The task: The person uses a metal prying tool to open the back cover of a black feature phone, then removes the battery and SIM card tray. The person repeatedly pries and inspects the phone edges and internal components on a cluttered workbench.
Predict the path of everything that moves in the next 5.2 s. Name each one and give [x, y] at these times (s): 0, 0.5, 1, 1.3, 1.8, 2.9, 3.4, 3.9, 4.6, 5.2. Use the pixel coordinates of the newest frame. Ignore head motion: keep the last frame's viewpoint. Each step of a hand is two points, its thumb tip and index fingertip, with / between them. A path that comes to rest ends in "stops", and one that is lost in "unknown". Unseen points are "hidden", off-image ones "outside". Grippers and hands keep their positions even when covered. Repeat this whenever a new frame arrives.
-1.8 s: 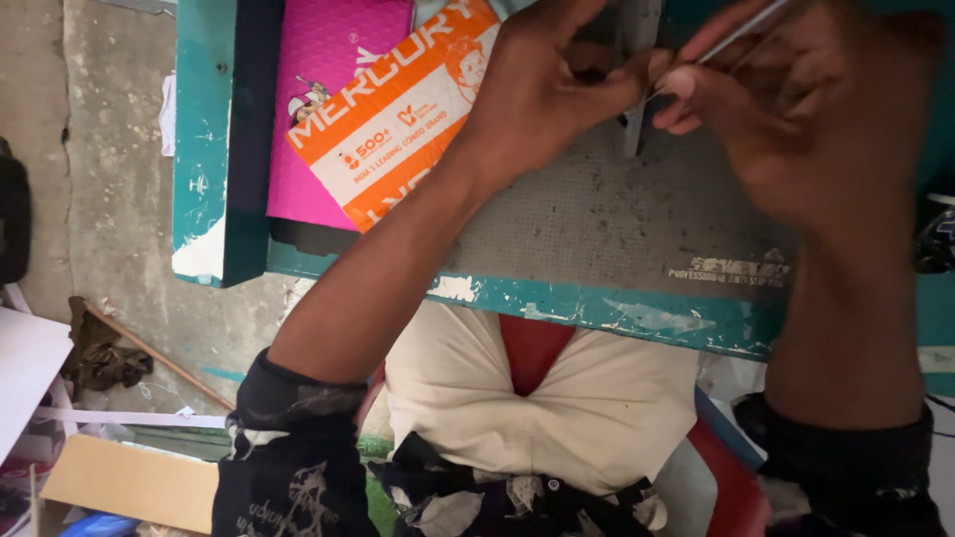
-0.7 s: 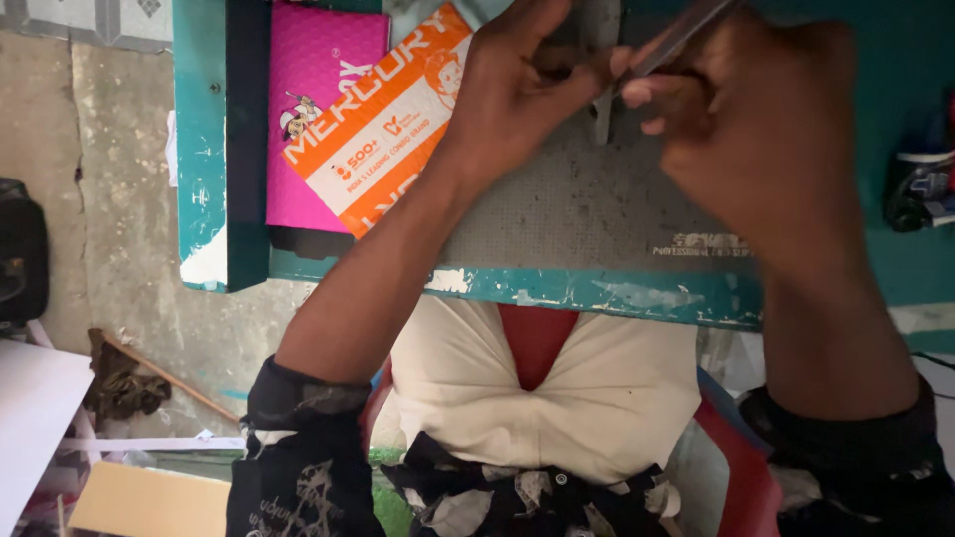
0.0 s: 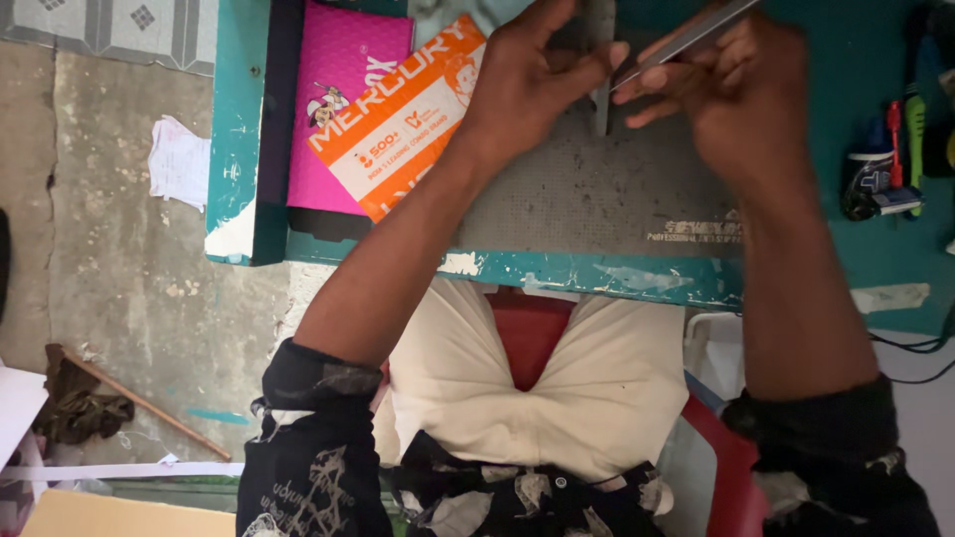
black feature phone: [600, 60] [599, 60] [593, 64] [597, 69] [598, 81] [629, 108] [625, 107] [630, 108] stops
metal tweezers (prying tool): [695, 36] [651, 37] [756, 52] [758, 74] [730, 229] [663, 266] [670, 262] [735, 240] [719, 238] [714, 240]
left hand: [614, 57]/[604, 4] [608, 62]/[602, 14] [608, 46]/[603, 16] [604, 58]/[600, 18] [605, 77]/[600, 6] [640, 134]/[641, 41] [641, 134]/[641, 34] [648, 131]/[646, 28] stops
right hand: [650, 56]/[653, 53] [628, 75]/[643, 67] [646, 76]/[651, 76] [651, 93]/[664, 70] [668, 185]/[686, 168] [634, 224]/[655, 220] [642, 216]/[657, 204] [673, 195]/[696, 187] [685, 206]/[705, 177] [683, 200]/[694, 182]

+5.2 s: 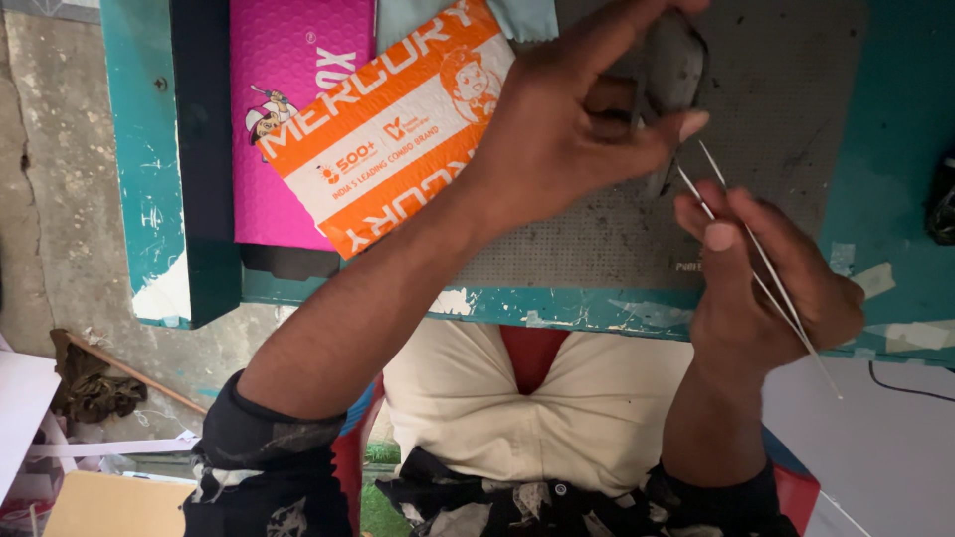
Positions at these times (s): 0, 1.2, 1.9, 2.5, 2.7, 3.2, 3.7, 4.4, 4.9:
black feature phone: [668, 92] [647, 90] [677, 89] [667, 106] [671, 109] [679, 112] [675, 121] [723, 94] [719, 95]
metal tweezers (prying tool): [761, 265] [733, 295] [741, 320] [739, 305] [742, 307] [761, 309] [752, 315] [776, 306] [771, 308]
left hand: [689, 125]/outside [624, 51]/[652, 2] [648, 7]/outside [638, 31]/[722, 20] [643, 37]/[723, 30] [660, 33]/[721, 33] [654, 45]/[718, 55] [713, 83]/[725, 58] [715, 82]/[724, 51]
right hand: [724, 214]/[740, 188] [697, 248]/[717, 225] [712, 294]/[740, 256] [703, 290]/[736, 249] [709, 291]/[740, 251] [734, 281]/[760, 254] [718, 280]/[741, 263] [744, 275]/[785, 248] [739, 277]/[779, 248]

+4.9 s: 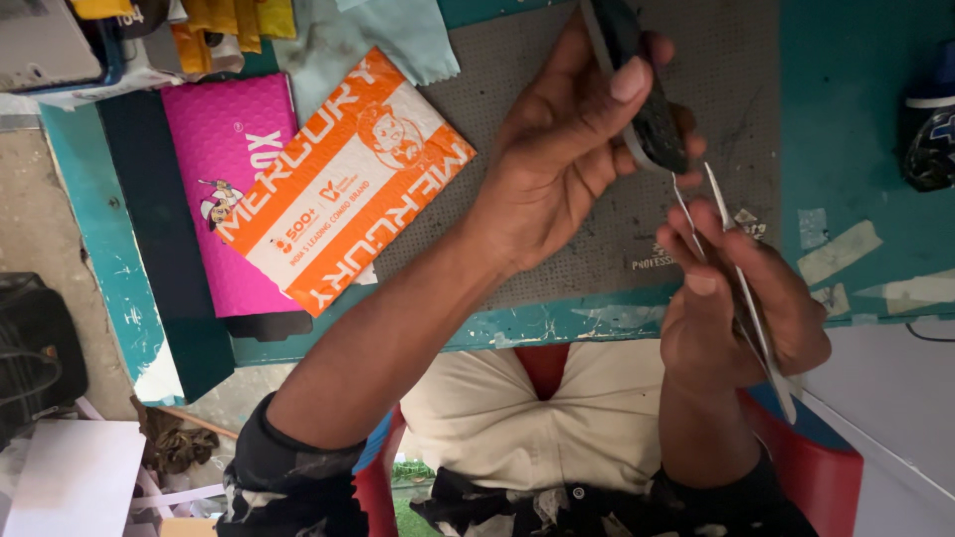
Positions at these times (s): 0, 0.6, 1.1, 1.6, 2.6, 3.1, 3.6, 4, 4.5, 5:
black feature phone: [636, 87] [623, 82] [628, 79] [617, 67] [646, 79] [632, 61] [613, 53] [563, 47] [525, 42] [530, 52]
metal tweezers (prying tool): [742, 289] [755, 277] [721, 304] [751, 280] [732, 289] [771, 325] [765, 110] [718, 22] stops
left hand: [621, 79]/[636, 40] [653, 135]/[610, 15] [632, 99]/[624, 31] [643, 111]/outside [634, 95]/outside [616, 93]/outside [590, 145]/outside [561, 173]/outside [545, 147]/outside [543, 147]/outside
right hand: [708, 261]/[742, 224] [713, 237]/[737, 210] [679, 249]/[705, 235] [708, 220]/[720, 208] [686, 205]/[711, 193] [699, 225]/[723, 216] [738, 131]/[765, 145] [697, 114]/[696, 128] [614, 110]/[614, 100] [615, 127]/[632, 118]

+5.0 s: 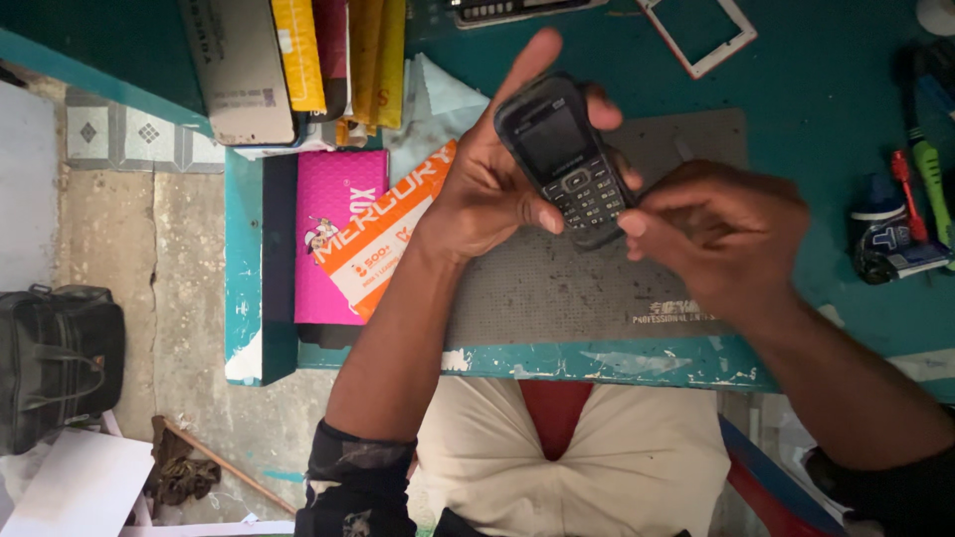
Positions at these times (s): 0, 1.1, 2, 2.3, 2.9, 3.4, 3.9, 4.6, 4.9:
black feature phone: [566, 161] [595, 117] [637, 190] [642, 202] [636, 209] [635, 216] [624, 189] [611, 156] [615, 154]
left hand: [570, 226]/[545, 49] [612, 203]/[568, 19] [626, 251]/[665, 158] [625, 271]/[677, 166] [623, 264]/[675, 176] [620, 267]/[676, 181] [607, 226]/[655, 160] [594, 185]/[633, 124] [598, 187]/[638, 126]
right hand: [625, 217]/[639, 213] [614, 209]/[634, 169] [625, 222]/[687, 161] [638, 219]/[685, 167] [647, 203]/[686, 188] [643, 212]/[682, 193] [646, 189]/[663, 165] [597, 187]/[649, 132] [599, 177]/[654, 134]

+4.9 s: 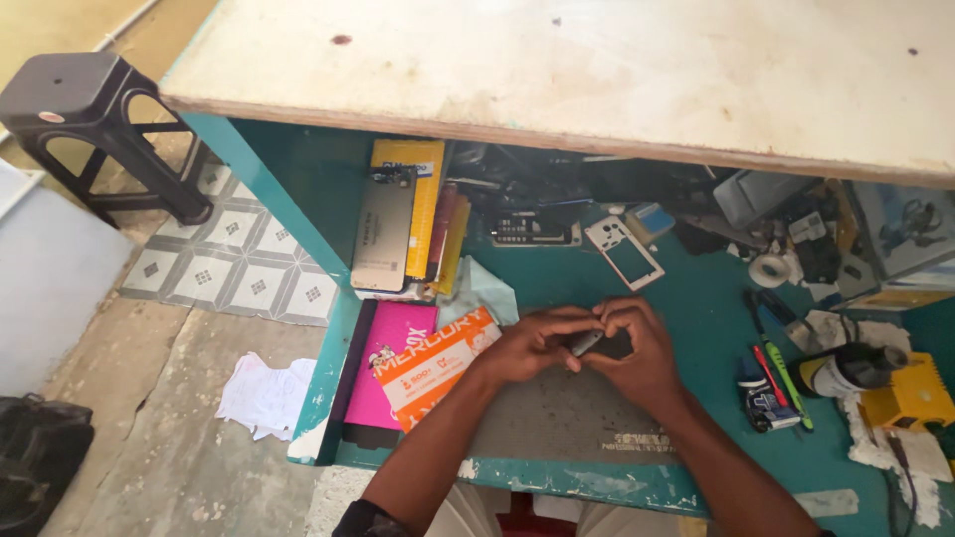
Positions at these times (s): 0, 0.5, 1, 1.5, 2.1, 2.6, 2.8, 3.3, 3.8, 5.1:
black feature phone: [586, 342] [584, 344] [578, 324] [585, 332] [584, 341] [585, 340] [587, 344] [589, 347] [578, 338] [590, 335]
left hand: [576, 364]/[601, 326] [577, 366]/[603, 327] [576, 351]/[592, 303] [582, 365]/[599, 313] [586, 368]/[601, 323] [587, 366]/[602, 321] [587, 367]/[599, 323] [592, 380]/[605, 327] [577, 362]/[586, 311] [591, 344]/[597, 304]
right hand: [576, 356]/[610, 331] [579, 355]/[612, 334] [576, 350]/[599, 308] [580, 352]/[602, 316] [582, 357]/[603, 330] [582, 357]/[603, 331] [584, 359]/[608, 334] [586, 363]/[612, 339] [568, 369]/[603, 311] [588, 348]/[599, 310]

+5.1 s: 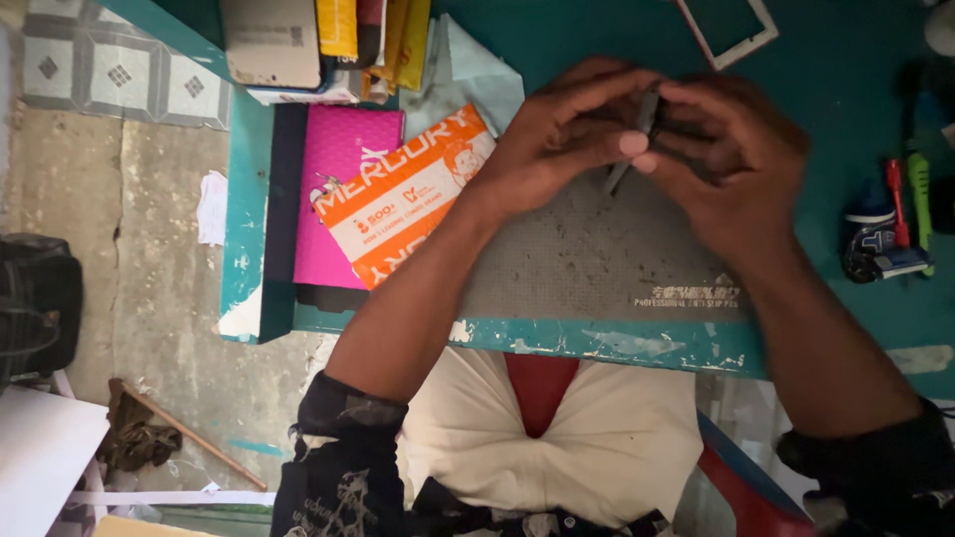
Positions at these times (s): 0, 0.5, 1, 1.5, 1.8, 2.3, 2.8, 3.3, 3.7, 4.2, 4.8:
black feature phone: [639, 131] [645, 136] [647, 143] [645, 142] [651, 143] [642, 142] [616, 130] [618, 135] [627, 130] [605, 108] [615, 116]
left hand: [637, 146]/[655, 79] [642, 177]/[654, 105] [650, 185]/[661, 110] [653, 181]/[652, 110] [641, 153]/[632, 108] [629, 148]/[621, 109] [597, 123]/[586, 87] [597, 121]/[588, 88] [604, 122]/[592, 91] [579, 81]/[579, 50] [630, 128]/[617, 58]
right hand: [634, 153]/[665, 87] [637, 161]/[672, 107] [643, 176]/[684, 111] [648, 165]/[673, 107] [683, 147]/[689, 118] [680, 147]/[683, 124] [650, 171]/[659, 140] [648, 174]/[656, 153] [660, 158]/[665, 140] [644, 163]/[645, 136] [636, 160]/[642, 135]

